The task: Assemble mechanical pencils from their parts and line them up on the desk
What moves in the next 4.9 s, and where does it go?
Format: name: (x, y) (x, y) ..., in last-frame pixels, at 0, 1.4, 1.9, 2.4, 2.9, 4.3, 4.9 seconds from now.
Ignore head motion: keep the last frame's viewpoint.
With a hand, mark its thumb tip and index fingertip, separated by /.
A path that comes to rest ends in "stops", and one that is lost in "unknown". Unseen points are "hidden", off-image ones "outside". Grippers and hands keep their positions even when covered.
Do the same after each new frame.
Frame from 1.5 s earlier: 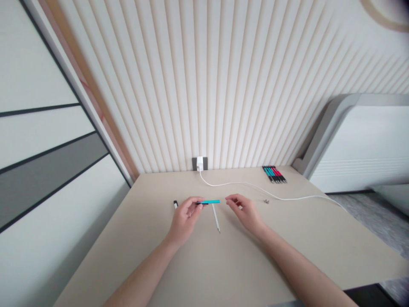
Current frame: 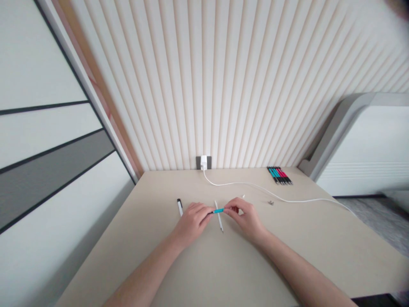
teal pencil barrel: (216, 211) (216, 212) (213, 206) (206, 200) (209, 205) (213, 208) (202, 198)
thin white refill tube: (220, 217) (220, 217) (220, 217) (221, 216) (226, 209) (226, 206) (216, 194)
left hand: (213, 216)/(217, 212) (212, 215)/(217, 212) (210, 211)/(213, 208) (204, 205)/(207, 200) (205, 208)/(209, 204) (209, 212)/(211, 210) (199, 201)/(200, 200)
right hand: (225, 210)/(225, 211) (225, 212)/(223, 208) (226, 212)/(224, 206) (224, 221)/(222, 223) (235, 210)/(234, 214) (232, 207)/(231, 208) (250, 194)/(249, 196)

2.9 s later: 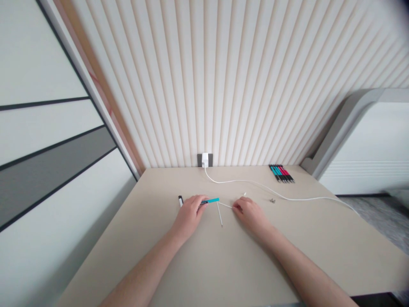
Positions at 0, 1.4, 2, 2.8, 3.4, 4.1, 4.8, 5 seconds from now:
teal pencil barrel: (210, 201) (214, 205) (203, 195) (198, 190) (201, 194) (208, 200) stops
thin white refill tube: (227, 206) (227, 203) (217, 191) (211, 189) (214, 191) (222, 199) stops
small metal spring: (248, 201) (248, 201) (248, 201) hidden hidden (232, 198) (231, 201) (230, 202)
left hand: (206, 205)/(210, 201) (210, 208)/(211, 207) (200, 198)/(201, 196) (194, 194)/(197, 192) (198, 197)/(200, 195) (204, 203)/(206, 202) stops
right hand: (236, 207)/(235, 211) (233, 204)/(232, 205) (251, 192)/(250, 193) (248, 198)/(246, 197) (249, 200)/(248, 202) (236, 199)/(233, 201) stops

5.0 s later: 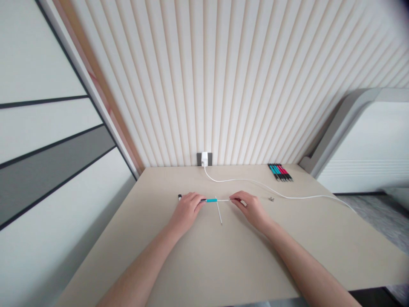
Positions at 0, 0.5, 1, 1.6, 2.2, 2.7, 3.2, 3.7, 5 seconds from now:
teal pencil barrel: (209, 200) (209, 201) (209, 201) (211, 202) (195, 189) (198, 191) (200, 192) (206, 195) (205, 195)
thin white refill tube: (223, 200) (223, 201) (223, 201) (221, 202) (205, 186) (209, 189) (211, 190) (217, 193) (217, 193)
black pencil grip: hidden hidden hidden hidden (196, 205) (199, 205) (219, 196) (231, 192) (231, 192)
small metal spring: (229, 200) (229, 201) (228, 201) (225, 202) (209, 185) (213, 188) (216, 189) (222, 193) (222, 192)
left hand: (205, 203)/(207, 202) (205, 203)/(207, 202) (206, 204)/(207, 203) (207, 205)/(209, 203) (191, 191)/(194, 189) (194, 194)/(197, 190) (197, 195)/(199, 193) (201, 198)/(203, 197) (200, 198)/(202, 196)
right hand: (234, 200)/(230, 201) (233, 200)/(229, 202) (233, 201)/(229, 202) (230, 203)/(227, 193) (192, 221)/(195, 215) (203, 210)/(202, 209) (224, 199)/(218, 196) (236, 194)/(231, 193) (237, 194)/(232, 192)

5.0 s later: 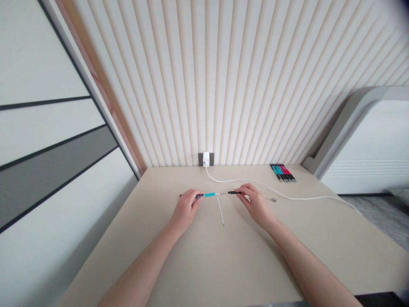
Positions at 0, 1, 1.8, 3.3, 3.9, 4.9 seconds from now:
teal pencil barrel: (206, 195) (211, 203) (212, 202) (210, 200) (210, 200) (208, 197)
black pencil grip: (233, 193) (228, 202) (228, 202) (226, 199) (226, 200) (223, 196)
silver cone pencil tip: (273, 200) (273, 200) (273, 200) hidden hidden (232, 196)
left hand: (202, 198)/(204, 196) (209, 204)/(209, 199) (209, 205)/(209, 203) (207, 203)/(208, 202) (207, 203)/(207, 201) (204, 198)/(205, 197)
right hand: (239, 194)/(235, 193) (234, 200)/(228, 200) (232, 201)/(232, 211) (266, 189)/(266, 189) (274, 198)/(276, 198) (235, 197)/(233, 197)

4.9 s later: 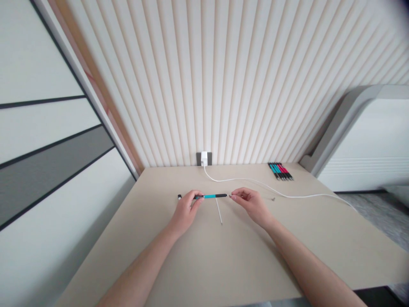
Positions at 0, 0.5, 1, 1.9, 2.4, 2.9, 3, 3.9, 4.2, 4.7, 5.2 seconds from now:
teal pencil barrel: (206, 197) (207, 199) (207, 199) (208, 201) (210, 202) (209, 200) (209, 202) (208, 198) (211, 206) stops
black pencil grip: (221, 195) (223, 198) (223, 199) (224, 200) (226, 203) (225, 200) (225, 203) (213, 218) (212, 228) stops
silver cone pencil tip: (230, 195) (229, 198) (229, 199) (231, 200) (232, 202) (232, 200) (232, 202) (218, 227) (212, 238) (210, 239) (211, 235)
left hand: (202, 198)/(203, 197) (204, 201)/(204, 199) (204, 201)/(204, 200) (205, 203)/(206, 201) (206, 204)/(207, 202) (205, 204)/(206, 202) (206, 204)/(207, 202) (210, 203)/(201, 181) (215, 211)/(212, 190) stops
right hand: (233, 197)/(232, 196) (231, 199)/(229, 199) (231, 200)/(229, 198) (233, 197)/(229, 204) (234, 197)/(234, 212) (233, 198)/(232, 206) (232, 199)/(234, 210) (215, 226)/(221, 238) (223, 214)/(224, 225) (223, 212)/(225, 222) (223, 213)/(228, 224)

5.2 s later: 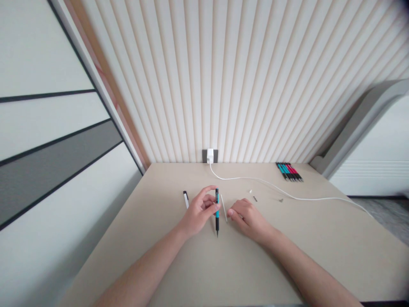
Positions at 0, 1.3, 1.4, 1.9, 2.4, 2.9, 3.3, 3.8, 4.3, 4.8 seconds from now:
teal pencil barrel: (217, 204) (213, 196) (213, 196) (209, 192) (208, 192) (263, 160) (277, 169) stops
black pencil grip: (217, 224) (218, 217) (220, 216) (221, 208) (222, 206) (270, 168) (281, 175) stops
silver cone pencil tip: (217, 234) (219, 226) (223, 224) hidden hidden hidden hidden hidden hidden hidden
left hand: (221, 206)/(218, 189) (216, 199)/(209, 181) (215, 199)/(208, 181) (212, 196)/(207, 181) (209, 194)/(205, 182) (216, 205)/(221, 199) (218, 211)/(224, 210) (218, 212)/(224, 212) stops
right hand: (229, 212)/(234, 223) (227, 215)/(228, 220) (226, 219)/(224, 220) (226, 214)/(224, 217) (227, 213)/(230, 224) (276, 176)/(277, 182) (283, 179)/(285, 182) (283, 178)/(288, 178) (285, 178)/(283, 179) (288, 178)/(286, 181)

